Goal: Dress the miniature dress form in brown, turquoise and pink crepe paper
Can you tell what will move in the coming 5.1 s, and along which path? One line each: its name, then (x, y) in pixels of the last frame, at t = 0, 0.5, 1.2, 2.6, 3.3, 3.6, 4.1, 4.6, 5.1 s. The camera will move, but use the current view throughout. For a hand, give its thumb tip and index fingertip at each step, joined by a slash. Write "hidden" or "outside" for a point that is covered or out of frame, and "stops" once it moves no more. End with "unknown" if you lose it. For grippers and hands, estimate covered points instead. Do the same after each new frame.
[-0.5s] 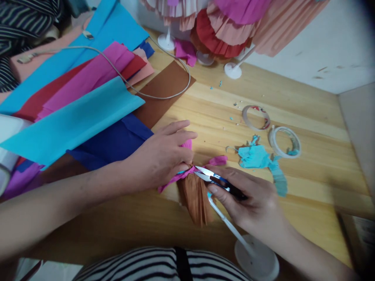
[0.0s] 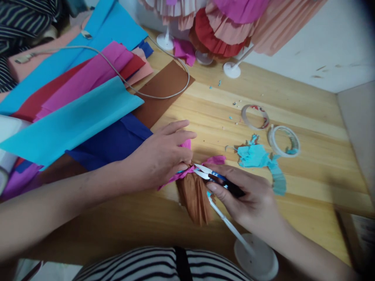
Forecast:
blue thread snips: (218, 179) (241, 186) (235, 170) stops
right hand: (209, 182)/(203, 167) (230, 186)/(222, 172) (210, 192)/(209, 187) (193, 174)/(194, 184) (193, 177)/(190, 185) (195, 193)/(184, 182) (193, 195)/(190, 186) (205, 179)/(202, 184) (202, 188)/(197, 188)

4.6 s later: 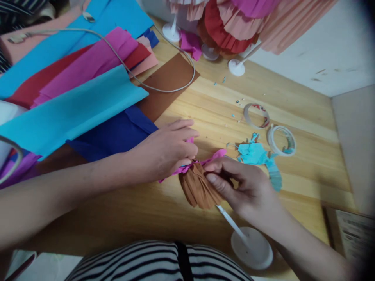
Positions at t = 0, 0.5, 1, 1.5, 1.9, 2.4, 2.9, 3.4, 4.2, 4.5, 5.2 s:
miniature dress form with brown, turquoise and pink paper dress: (199, 185) (195, 186) (195, 186) (194, 188) (196, 189) (196, 192) (197, 189) (197, 189) (194, 193) (194, 192) (202, 188)
left hand: (193, 156)/(185, 163) (194, 156)/(186, 162) (194, 156)/(186, 163) (194, 156)/(186, 163) (193, 157)/(186, 163) (193, 163)/(186, 163) (192, 163)/(189, 160) (191, 164)/(186, 161) (184, 159)/(185, 165) (188, 158)/(184, 163) (166, 169)/(173, 178)
right hand: (208, 174)/(205, 178) (205, 182)/(201, 182) (201, 174)/(200, 179) (197, 175)/(190, 178) (197, 174)/(189, 179) (194, 178)/(191, 180) (203, 179)/(197, 167) (202, 179)/(199, 175) (197, 187)/(189, 175) (200, 181)/(191, 174) (241, 198)/(196, 177)

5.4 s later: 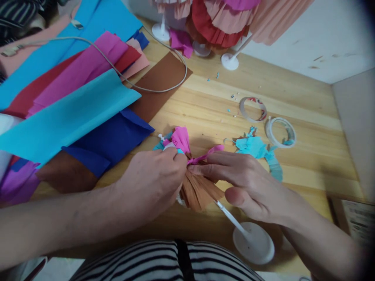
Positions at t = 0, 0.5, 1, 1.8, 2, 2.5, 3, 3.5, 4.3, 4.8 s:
left hand: (174, 168)/(174, 175) (175, 166)/(173, 172) (183, 166)/(179, 175) (180, 168)/(176, 177) (176, 170)/(177, 178) (177, 171)/(177, 178) (183, 177)/(181, 179) (176, 180)/(175, 185) (171, 181)/(170, 189) (162, 179)/(166, 184)
right hand: (231, 198)/(190, 174) (213, 214)/(190, 172) (199, 221)/(191, 174) (205, 157)/(194, 153) (199, 161)/(198, 160) (199, 164)/(201, 171) (202, 163)/(197, 171) (204, 157)/(201, 169) (205, 158)/(204, 169) (211, 156)/(204, 162)

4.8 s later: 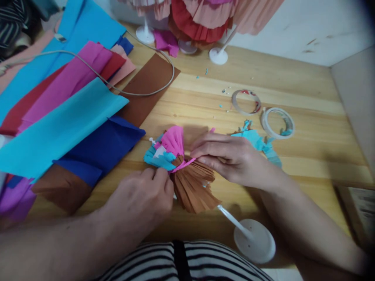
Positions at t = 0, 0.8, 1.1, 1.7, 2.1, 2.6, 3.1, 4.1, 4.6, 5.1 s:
miniature dress form with brown, turquoise and pink paper dress: (194, 184) (205, 188) (207, 190) (203, 185) (202, 187) (207, 185) (208, 185) (205, 184) stops
blue thread snips: hidden (238, 156) (238, 156) (238, 156) (238, 156) (238, 156) (238, 156) (231, 156) (229, 157) (224, 167)
left hand: (154, 184)/(160, 188) (187, 202)/(202, 186) (189, 195)/(205, 184) (190, 178)/(189, 188) (198, 176)/(199, 184) (195, 183)/(206, 181) (190, 192)/(205, 178) (188, 197)/(200, 186) stops
right hand: (200, 157)/(194, 163) (213, 182)/(206, 185) (222, 189)/(203, 184) (217, 188)/(208, 177) (214, 183)/(210, 192) (221, 188)/(215, 195) (227, 194)/(218, 192) (238, 176)/(229, 178) (233, 161)/(229, 160) unknown

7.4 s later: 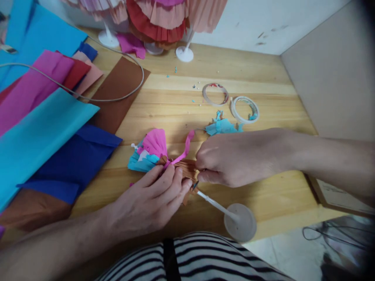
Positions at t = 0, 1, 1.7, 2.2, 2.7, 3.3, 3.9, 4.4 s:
miniature dress form with brown, turquoise and pink paper dress: (186, 179) (186, 179) (184, 180) (184, 180) (184, 180) (176, 183) (163, 138) (166, 141)
blue thread snips: (196, 183) (194, 185) (193, 187) (195, 186) (220, 178) (212, 189) (188, 165) (233, 141)
left hand: (173, 199)/(188, 182) (173, 199)/(188, 182) (175, 198)/(189, 182) (175, 198)/(190, 182) (176, 197)/(193, 183) (141, 175)/(155, 167) (155, 104)/(165, 108) (179, 105)/(175, 104)
right hand: (199, 175)/(214, 179) (196, 177)/(213, 182) (192, 176)/(210, 181) (195, 177)/(210, 179) (215, 195)/(225, 191) (197, 194)/(217, 198) (170, 170)/(187, 176) (238, 150)/(224, 141)

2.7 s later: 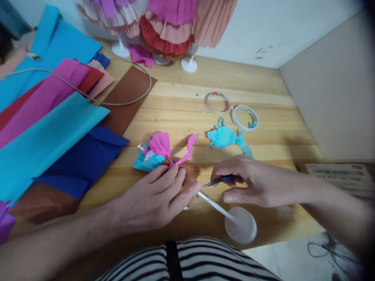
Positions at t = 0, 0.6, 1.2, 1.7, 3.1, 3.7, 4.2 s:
miniature dress form with brown, turquoise and pink paper dress: (187, 181) (183, 180) (171, 140) (173, 142) (167, 155) stops
blue thread snips: (221, 180) (214, 192) (192, 166) (236, 144) (195, 153) (186, 155) (187, 154)
left hand: (180, 197)/(196, 184) (151, 171)/(164, 165) (167, 108)/(172, 112) (187, 109)/(182, 108) (192, 135)/(182, 136) (192, 132)/(187, 131) (193, 131)/(184, 131)
right hand: (217, 197)/(226, 193) (199, 196)/(219, 201) (175, 170)/(190, 177) (240, 152)/(227, 144) (202, 143)/(200, 141) (196, 144)/(193, 143) (202, 143)/(193, 145)

